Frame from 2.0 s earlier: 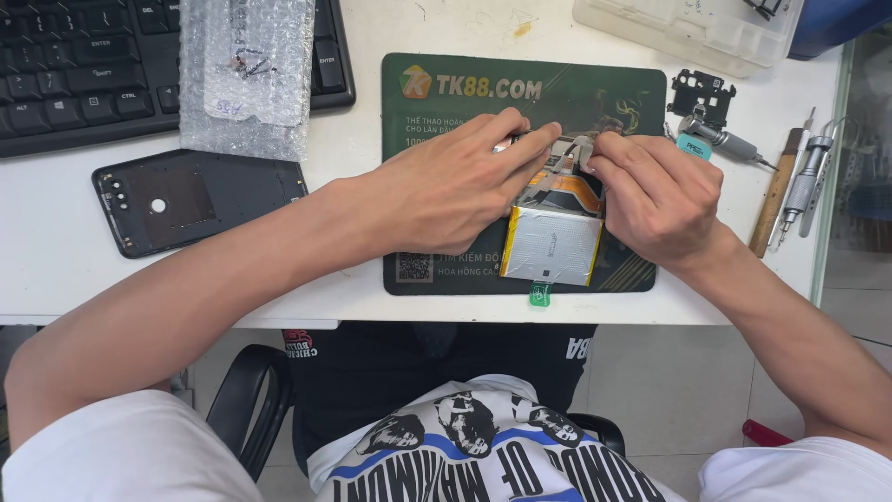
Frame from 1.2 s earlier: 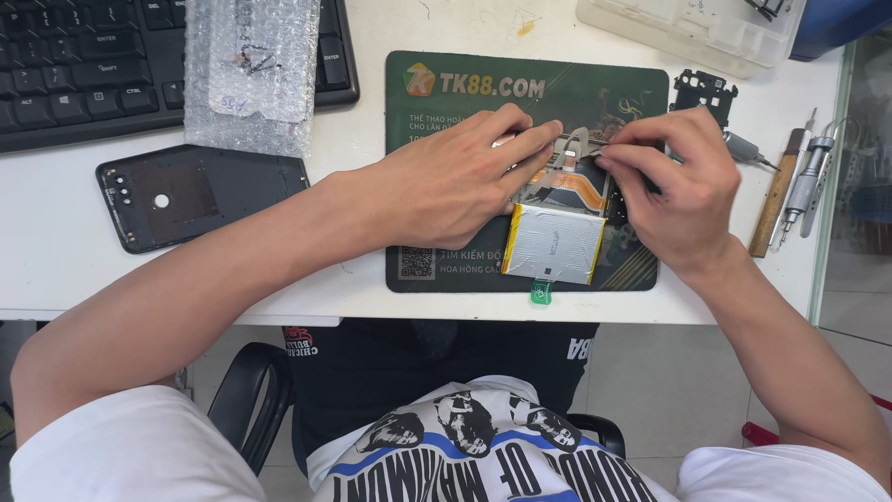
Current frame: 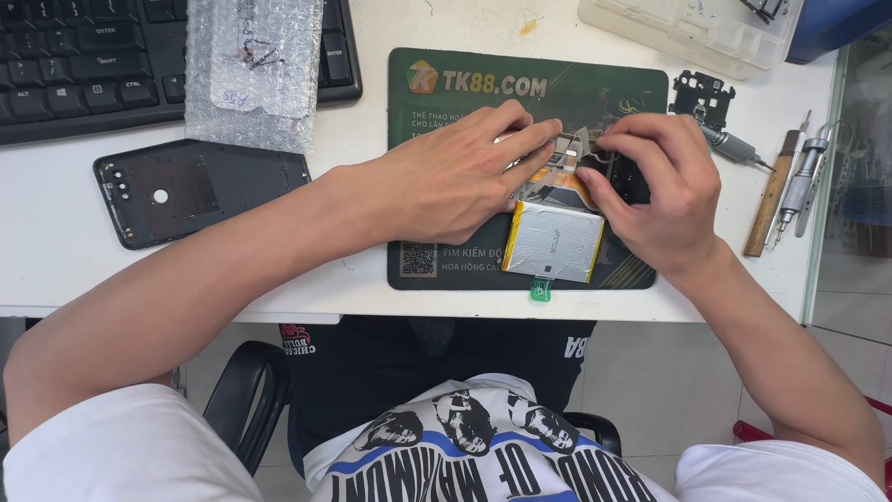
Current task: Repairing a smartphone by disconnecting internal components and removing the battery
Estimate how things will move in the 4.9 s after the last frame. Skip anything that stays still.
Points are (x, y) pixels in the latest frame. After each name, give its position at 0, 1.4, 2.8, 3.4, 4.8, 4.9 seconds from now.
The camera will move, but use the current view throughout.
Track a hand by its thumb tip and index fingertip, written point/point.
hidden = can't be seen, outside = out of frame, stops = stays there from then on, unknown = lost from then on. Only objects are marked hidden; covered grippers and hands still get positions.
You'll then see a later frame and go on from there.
translucent adhesive film: (573, 151) (579, 165) (579, 165) (562, 149) (555, 162) (556, 164)
left hand: (511, 196)/(547, 140) (509, 193)/(548, 144) (512, 196)/(549, 143) (504, 198)/(557, 120) (493, 224)/(534, 153) (493, 223)/(533, 153)
right hand: (580, 158)/(607, 143) (597, 156)/(602, 165) (594, 159)/(597, 170) (588, 140)/(593, 146) (594, 142)/(589, 151) (598, 146)/(589, 153)

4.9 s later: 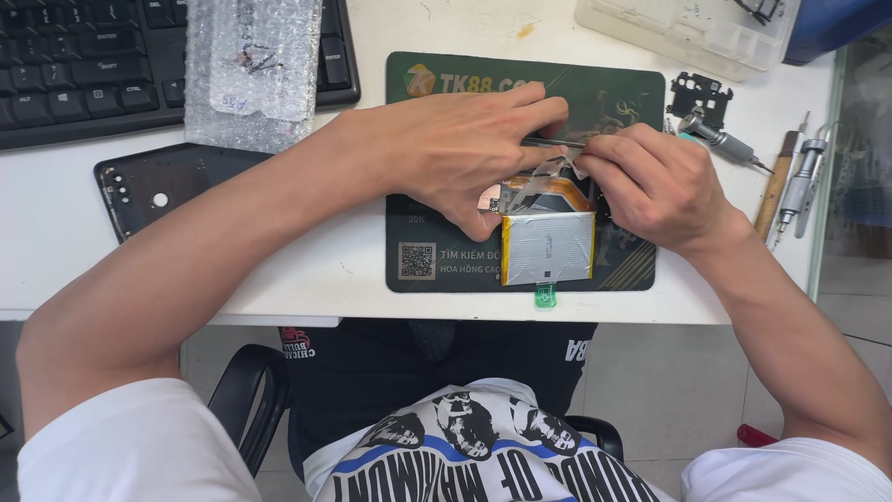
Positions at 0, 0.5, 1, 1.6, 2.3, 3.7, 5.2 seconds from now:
left hand: (493, 226)/(531, 156) (492, 227)/(522, 162) (496, 233)/(522, 171) (505, 233)/(530, 172) (499, 227)/(501, 169) (501, 228)/(518, 173) (498, 236)/(518, 157)
right hand: (596, 149)/(587, 156) (582, 155)/(592, 176) (581, 166)/(593, 162) (580, 182)/(586, 156) (588, 163)/(589, 175) (574, 182)/(598, 146) (588, 158)/(589, 180)

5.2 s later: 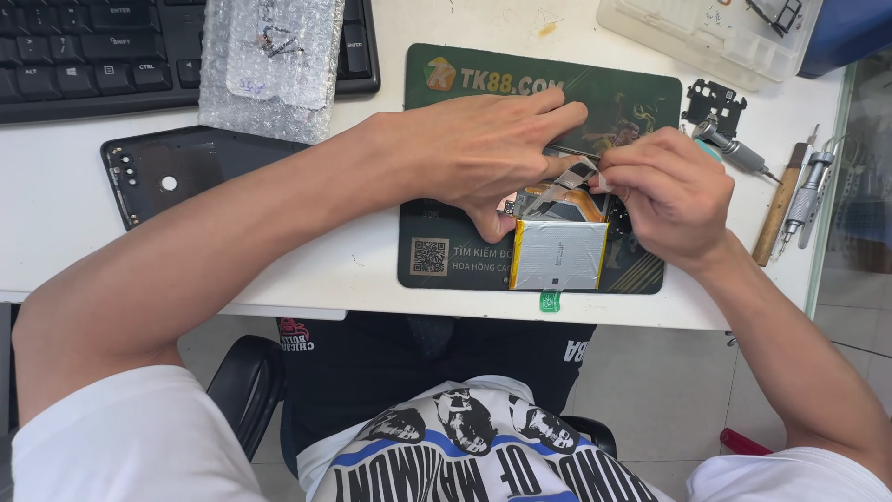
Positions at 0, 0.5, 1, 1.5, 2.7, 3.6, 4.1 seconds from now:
left hand: (509, 235)/(533, 157) (502, 234)/(552, 158) (504, 232)/(518, 166) (505, 224)/(507, 168) (508, 224)/(576, 156) (508, 228)/(571, 156) (509, 224)/(567, 156)
right hand: (605, 162)/(604, 184) (617, 177)/(602, 188) (609, 171)/(612, 177) (614, 170)/(612, 193) (601, 188)/(611, 194) (596, 170)/(610, 176) (607, 164)/(605, 182)

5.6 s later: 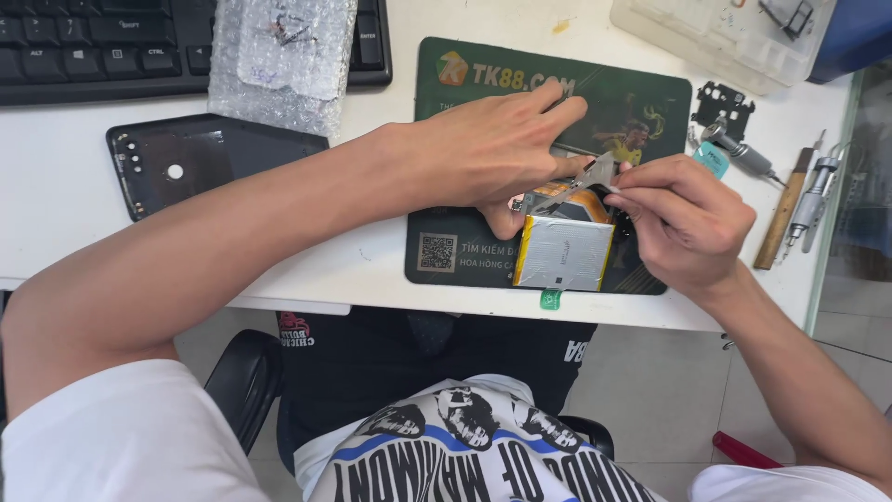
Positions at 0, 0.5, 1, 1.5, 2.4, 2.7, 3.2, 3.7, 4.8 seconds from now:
silver phone battery with yellow edges: (563, 254) (563, 254) (563, 254) (563, 254) (562, 254) (574, 216) (573, 212) (590, 197) (600, 193)
left hand: (515, 220)/(593, 156) (512, 223)/(594, 158) (509, 219)/(586, 155) (516, 221)/(588, 149) (514, 221)/(521, 165) (512, 225)/(569, 151) (521, 227)/(560, 160) (522, 230)/(560, 162) (524, 228)/(553, 164)
right hand: (614, 182)/(616, 197) (607, 194)/(608, 205) (603, 193)/(598, 203) (617, 187)/(627, 191) (512, 289)/(543, 213) (596, 220)/(575, 202) (552, 218)/(560, 209) (578, 194)/(580, 191) (599, 173)/(613, 180)

